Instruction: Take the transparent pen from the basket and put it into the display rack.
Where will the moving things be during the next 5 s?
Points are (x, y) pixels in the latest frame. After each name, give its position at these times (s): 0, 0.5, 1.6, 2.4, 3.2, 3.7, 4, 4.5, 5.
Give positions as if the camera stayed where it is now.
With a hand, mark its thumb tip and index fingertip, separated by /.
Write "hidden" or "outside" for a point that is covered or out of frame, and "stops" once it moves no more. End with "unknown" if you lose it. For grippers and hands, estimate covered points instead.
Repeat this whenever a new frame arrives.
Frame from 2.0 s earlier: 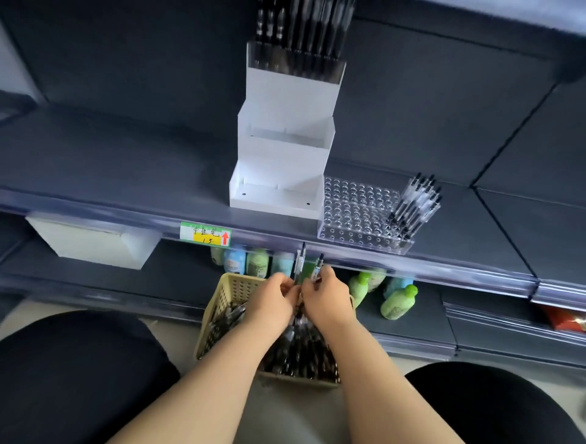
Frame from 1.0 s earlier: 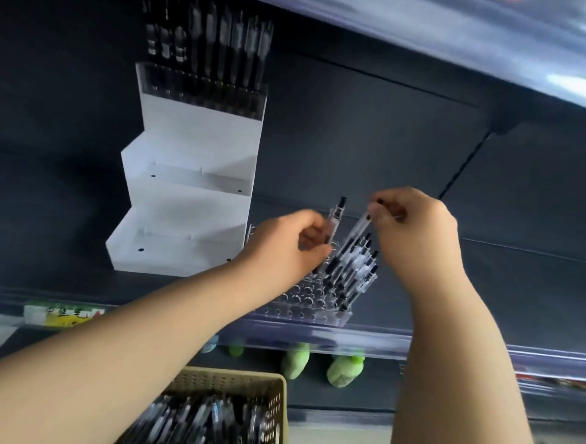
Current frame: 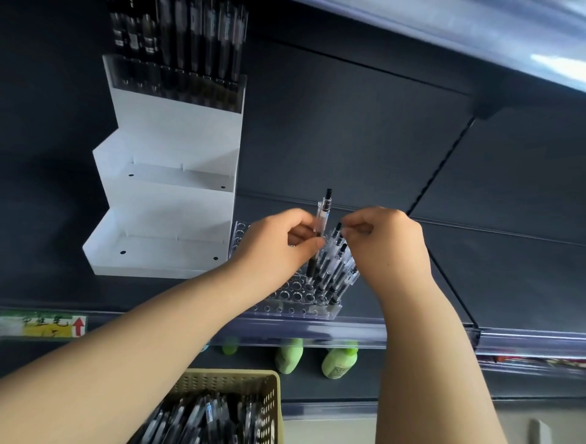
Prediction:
transparent pen with black grip: (320, 230) (337, 252) (326, 257) hidden hidden hidden hidden hidden hidden
transparent pen with black grip: hidden hidden hidden hidden hidden hidden (204, 399) (225, 359) (330, 221)
transparent pen with black grip: hidden hidden hidden hidden hidden hidden (192, 407) (194, 367) (270, 262)
left hand: (329, 239)/(328, 228) (342, 267)/(345, 253) (316, 266)/(315, 250) (122, 414)/(141, 370) (146, 441)/(161, 429) (187, 423)/(185, 411) (190, 409)/(182, 414) (191, 380)/(193, 366) (279, 263)/(273, 250)
right hand: (349, 227)/(339, 218) (360, 226)/(348, 220) (352, 221)/(343, 216) (193, 418)/(184, 403) outside/(219, 426) (202, 421)/(209, 432) (203, 417)/(215, 417) (216, 362)/(227, 355) (363, 173)/(360, 175)

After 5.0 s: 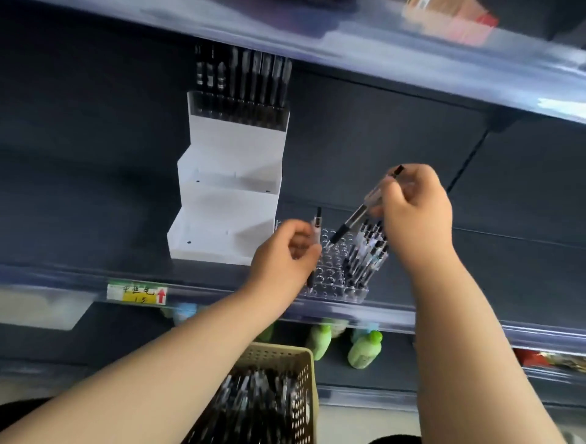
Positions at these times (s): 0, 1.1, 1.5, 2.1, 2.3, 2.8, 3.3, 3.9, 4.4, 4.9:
transparent pen with black grip: (364, 207) (349, 223) (335, 231) (335, 231) (336, 234) (342, 241) (350, 234) stops
transparent pen with black grip: (315, 244) (328, 208) (326, 204) (322, 203) (320, 200) (327, 207) (335, 218) (343, 224) stops
left hand: (321, 245)/(318, 234) (333, 204)/(333, 198) (330, 199)/(330, 192) (326, 197)/(326, 190) (324, 195)/(325, 188) (331, 203)/(332, 198) (342, 213)/(340, 207) (349, 221)/(347, 214) stops
right hand: (388, 175)/(385, 176) (366, 196)/(356, 194) (365, 203)/(355, 201) (344, 213)/(326, 206) (346, 211)/(332, 207) (364, 214)/(351, 221) (384, 226)/(378, 232) (373, 237)/(369, 240) (384, 237)/(375, 241) (382, 234)/(377, 238)

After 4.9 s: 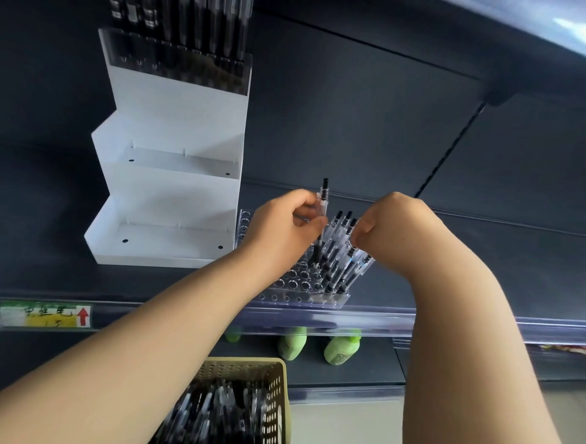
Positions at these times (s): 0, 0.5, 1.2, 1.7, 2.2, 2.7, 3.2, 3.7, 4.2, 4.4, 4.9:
transparent pen with black grip: (321, 221) (324, 229) (330, 238) (326, 242) hidden hidden hidden hidden hidden hidden hidden
transparent pen with black grip: hidden hidden hidden hidden hidden hidden hidden (218, 361) (324, 222) (355, 210) (346, 219)
transparent pen with blue label: hidden hidden hidden hidden hidden hidden hidden (190, 360) (268, 229) (297, 196) (314, 199)
left hand: (329, 217)/(328, 208) (331, 227)/(331, 213) (333, 242)/(331, 238) (312, 242)/(310, 232) (180, 362)/(190, 334) (145, 438)/(160, 424) (148, 443)/(157, 417) (177, 411)/(182, 392) (278, 273)/(276, 248) (300, 227)/(307, 200) (326, 208)/(322, 200)
right hand: (369, 231)/(362, 235) (369, 218)/(368, 226) (373, 217)/(379, 225) (344, 222)/(341, 226) (238, 333)/(233, 319) (196, 443)/(195, 439) (205, 436)/(215, 430) (211, 380)/(208, 406) (335, 193)/(327, 205) (372, 188)/(381, 169) (355, 187)/(357, 187)

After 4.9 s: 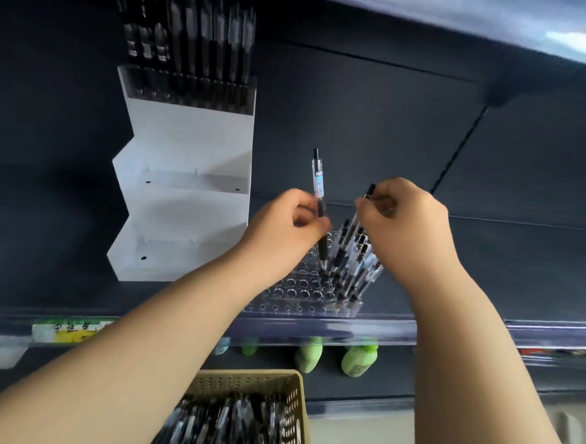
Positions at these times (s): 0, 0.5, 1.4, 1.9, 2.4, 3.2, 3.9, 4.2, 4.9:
transparent pen with black grip: (353, 227) (346, 242) (342, 250) (342, 250) (342, 250) hidden hidden hidden hidden
transparent pen with blue label: (320, 209) (302, 197) (302, 199) (303, 202) (306, 203) (309, 208) (345, 244) (347, 257) (340, 256)
left hand: (333, 217)/(328, 210) (321, 206)/(312, 177) (320, 208)/(312, 181) (320, 210)/(312, 184) (320, 212)/(312, 184) (325, 217)/(317, 191) (346, 261)/(346, 249) (347, 274)/(347, 262) (339, 273)/(335, 267)
right hand: (360, 195)/(361, 195) (354, 215)/(357, 215) (376, 219)/(350, 206) (383, 226)/(343, 208) (379, 230)/(344, 212) (378, 233)/(364, 239) (385, 214)/(363, 208) (389, 217)/(365, 212) (388, 220)/(364, 216)

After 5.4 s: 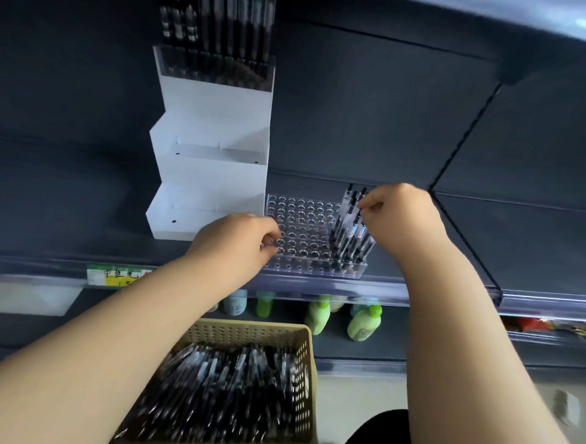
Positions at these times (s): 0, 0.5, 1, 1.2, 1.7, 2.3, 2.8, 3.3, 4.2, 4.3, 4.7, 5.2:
transparent pen with black grip: hidden hidden hidden hidden hidden hidden (261, 334) (289, 246) (331, 195) (330, 197) (317, 203) (316, 202)
transparent pen with blue label: hidden hidden hidden hidden hidden hidden (243, 367) (256, 293) (301, 187) stops
left hand: (279, 243)/(283, 231) (232, 284)/(242, 264) (229, 290)/(239, 269) (225, 305)/(231, 286) (212, 345)/(224, 338) (234, 373)/(234, 370) (234, 381)/(223, 381) (249, 319)/(248, 315) (307, 191)/(305, 176) stops
right hand: (375, 208)/(355, 204) (365, 203)/(350, 199) (312, 225)/(306, 209) (264, 277)/(256, 265) (257, 354)/(260, 348) (245, 360)/(259, 356) (255, 340)/(264, 345) (291, 213)/(305, 229) (336, 164)/(340, 172) (335, 166)/(340, 175) (340, 171)/(337, 175) (322, 176)/(306, 168)

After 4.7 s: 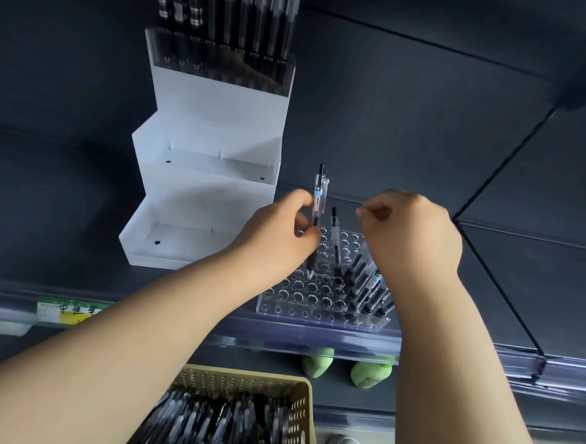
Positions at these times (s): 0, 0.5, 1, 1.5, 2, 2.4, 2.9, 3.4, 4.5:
transparent pen with black grip: (336, 242) (335, 243) (346, 246) (350, 248) (351, 250) (364, 248) (364, 248) hidden hidden
transparent pen with blue label: (316, 219) (314, 218) (315, 221) (334, 223) (340, 225) (343, 231) (352, 244) (352, 248) hidden
left hand: (323, 225)/(321, 205) (320, 225)/(320, 204) (320, 226)/(320, 204) (334, 233)/(340, 210) (339, 237)/(344, 213) (345, 240)/(344, 218) (348, 254)/(351, 242) (350, 267)/(351, 263) (309, 269)/(309, 257)
right hand: (367, 203)/(363, 207) (344, 208)/(324, 194) (380, 210)/(359, 214) (381, 212)/(360, 217) (381, 215)/(363, 217) (406, 208)/(379, 198) (412, 222)/(380, 213) (413, 219)/(373, 207) (375, 239)/(337, 225)

